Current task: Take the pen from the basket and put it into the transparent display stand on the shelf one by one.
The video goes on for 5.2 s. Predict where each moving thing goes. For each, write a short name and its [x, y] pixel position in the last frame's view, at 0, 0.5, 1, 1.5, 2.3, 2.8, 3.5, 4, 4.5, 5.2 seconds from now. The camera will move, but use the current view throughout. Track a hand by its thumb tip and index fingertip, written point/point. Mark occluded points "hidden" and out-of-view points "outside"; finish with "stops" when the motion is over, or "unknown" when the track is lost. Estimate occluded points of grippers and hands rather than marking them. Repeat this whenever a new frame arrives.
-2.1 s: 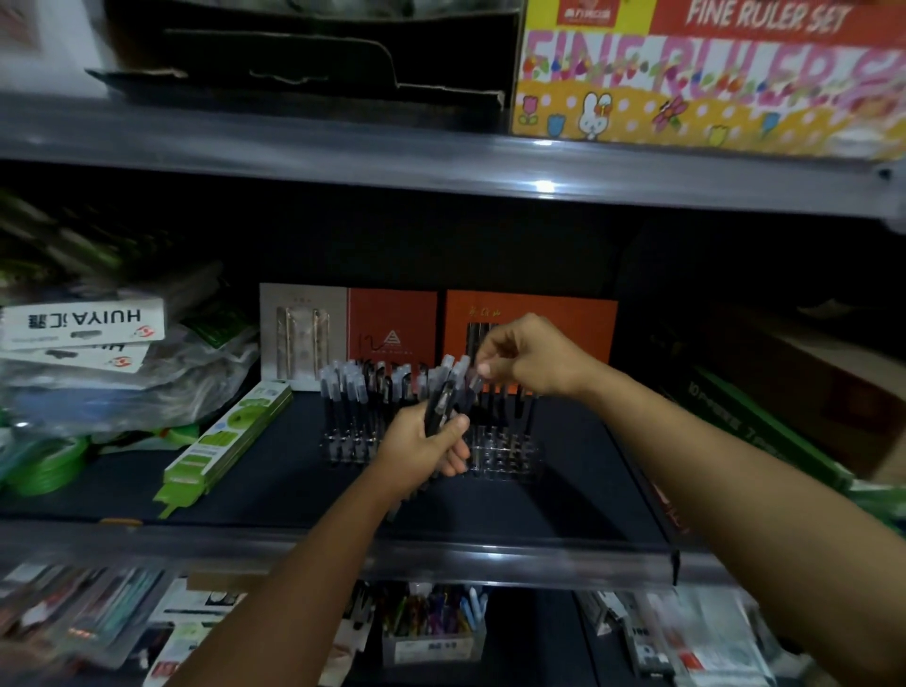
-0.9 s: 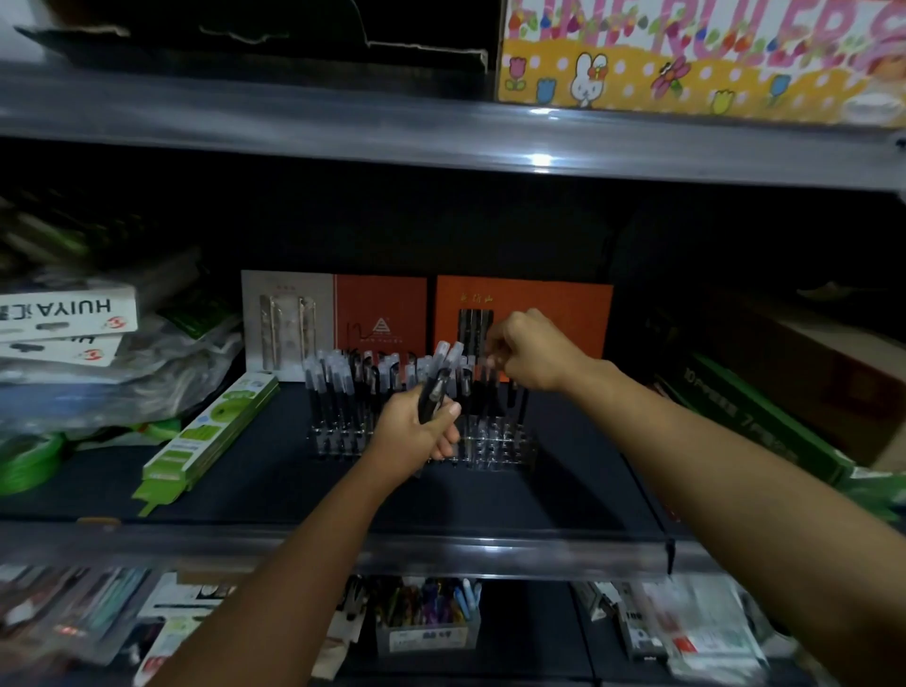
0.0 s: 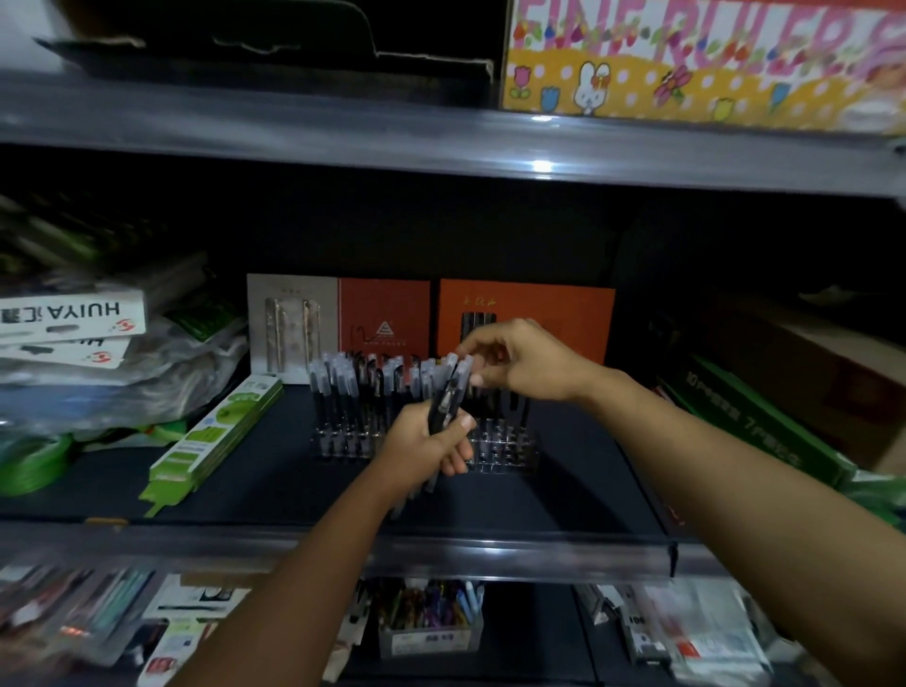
bunch of black pens: [444, 404] [441, 410] [421, 404] [433, 403] [431, 408] [445, 413] [441, 419] [444, 430] [451, 433] [450, 424]
black pen with clear cap: hidden [466, 392] [497, 377] [496, 396] hidden hidden hidden hidden hidden hidden
black pen with clear cap: hidden hidden hidden hidden hidden hidden [499, 355] [517, 361] [518, 386] [512, 400]
left hand: [465, 419]/[470, 427] [459, 431]/[459, 437] [440, 417]/[442, 426] [451, 417]/[456, 422] [450, 417]/[455, 425] [462, 423]/[456, 433] [450, 430]/[437, 443] [449, 442]/[440, 456] [455, 445]/[446, 458] [458, 438]/[452, 453]
right hand: [469, 378]/[457, 364] [483, 350]/[497, 357] [508, 327]/[515, 334] [497, 355]/[503, 360] [474, 374]/[469, 364] [458, 371]/[462, 374] [547, 311]/[540, 319] [569, 320]/[559, 327] [555, 351]/[537, 355] [512, 368]/[503, 366]

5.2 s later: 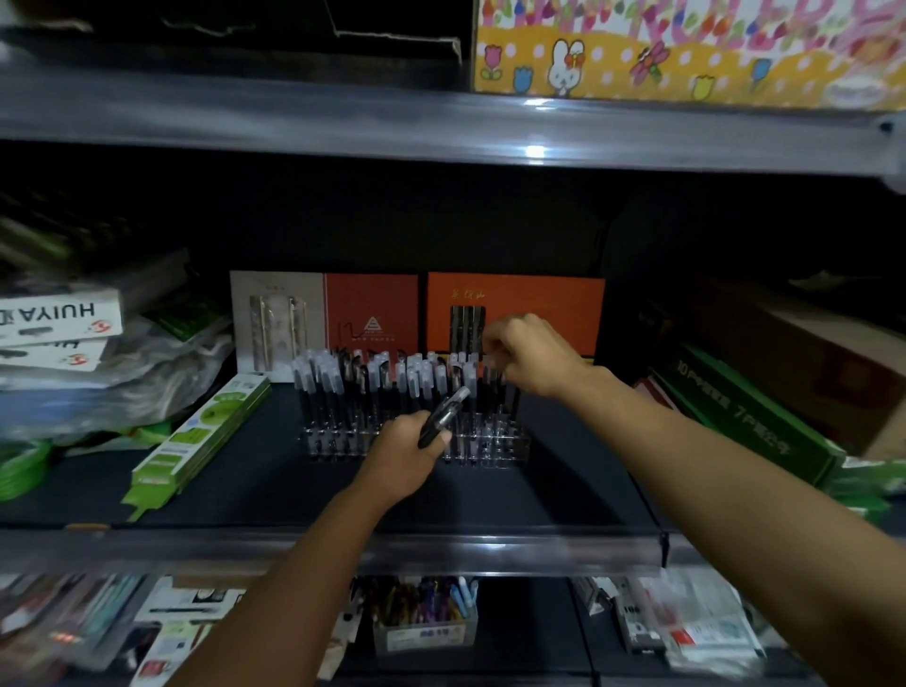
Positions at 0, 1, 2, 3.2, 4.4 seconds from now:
bunch of black pens: [437, 419] [448, 407] [431, 411] [433, 413] [452, 409]
black pen with clear cap: hidden [468, 384] [511, 365] hidden hidden
left hand: [446, 433]/[440, 448] [463, 413]/[458, 428] [443, 417]/[452, 422] [449, 417]/[461, 421] [476, 410]/[469, 425]
right hand: [499, 361]/[491, 359] [481, 354]/[483, 356] [530, 312]/[527, 320] [473, 378]/[460, 363] [542, 339]/[539, 338]

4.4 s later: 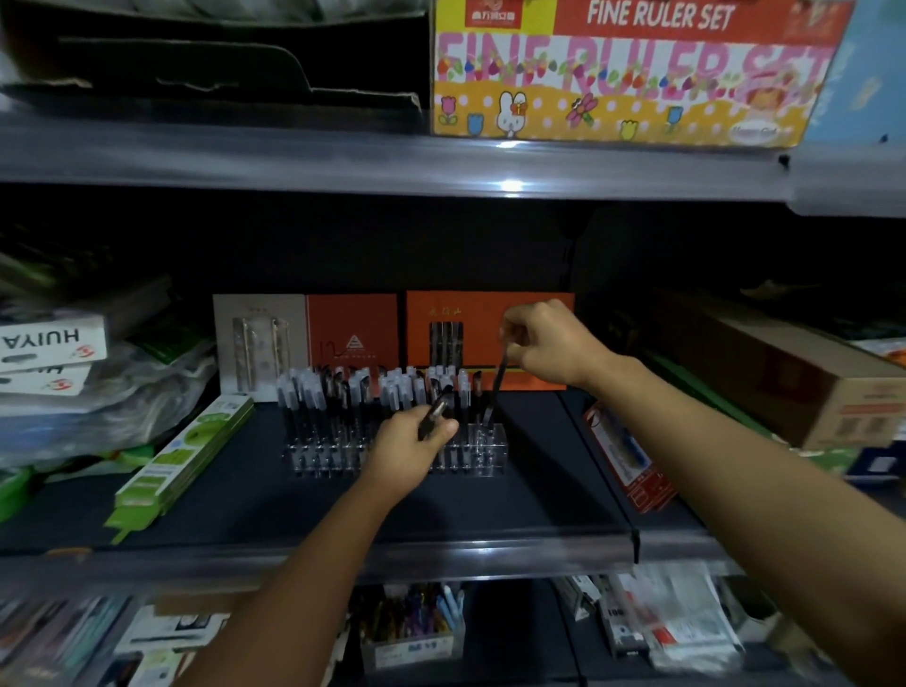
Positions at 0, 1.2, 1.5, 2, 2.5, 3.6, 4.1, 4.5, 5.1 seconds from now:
black gel pen: hidden hidden hidden [471, 371] [495, 395] hidden hidden hidden hidden
black gel pen: hidden hidden hidden hidden hidden hidden [466, 391] [503, 367] [500, 392]
left hand: [453, 419]/[446, 434] [440, 431]/[443, 434] [443, 431]/[446, 433] [433, 427]/[433, 440] [444, 419]/[452, 422] [452, 419]/[460, 431] [459, 418]/[467, 431] [466, 415]/[471, 428] [454, 429]/[464, 427]
right hand: [512, 350]/[509, 350] [454, 395]/[462, 396] [454, 407]/[456, 407] [508, 316]/[503, 327] [521, 350]/[512, 357] [464, 393]/[451, 375] [490, 354]/[483, 357] [543, 311]/[536, 312] [518, 354]/[511, 352]

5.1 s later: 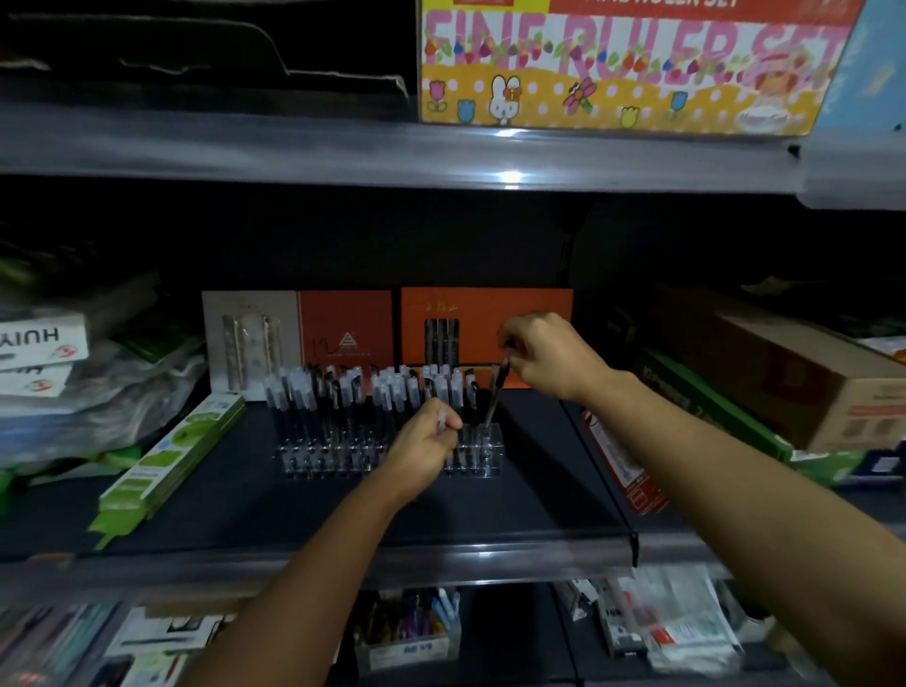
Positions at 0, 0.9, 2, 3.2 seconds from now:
black pen with clear cap: [440, 424] [439, 454] [470, 406] [488, 415]
left hand: [448, 430]/[459, 428] [455, 442]/[460, 435] [454, 442]/[455, 426] [411, 460]/[426, 463]
right hand: [514, 353]/[507, 350] [495, 382]/[483, 378] [489, 368]/[486, 365] [486, 387]/[486, 393]

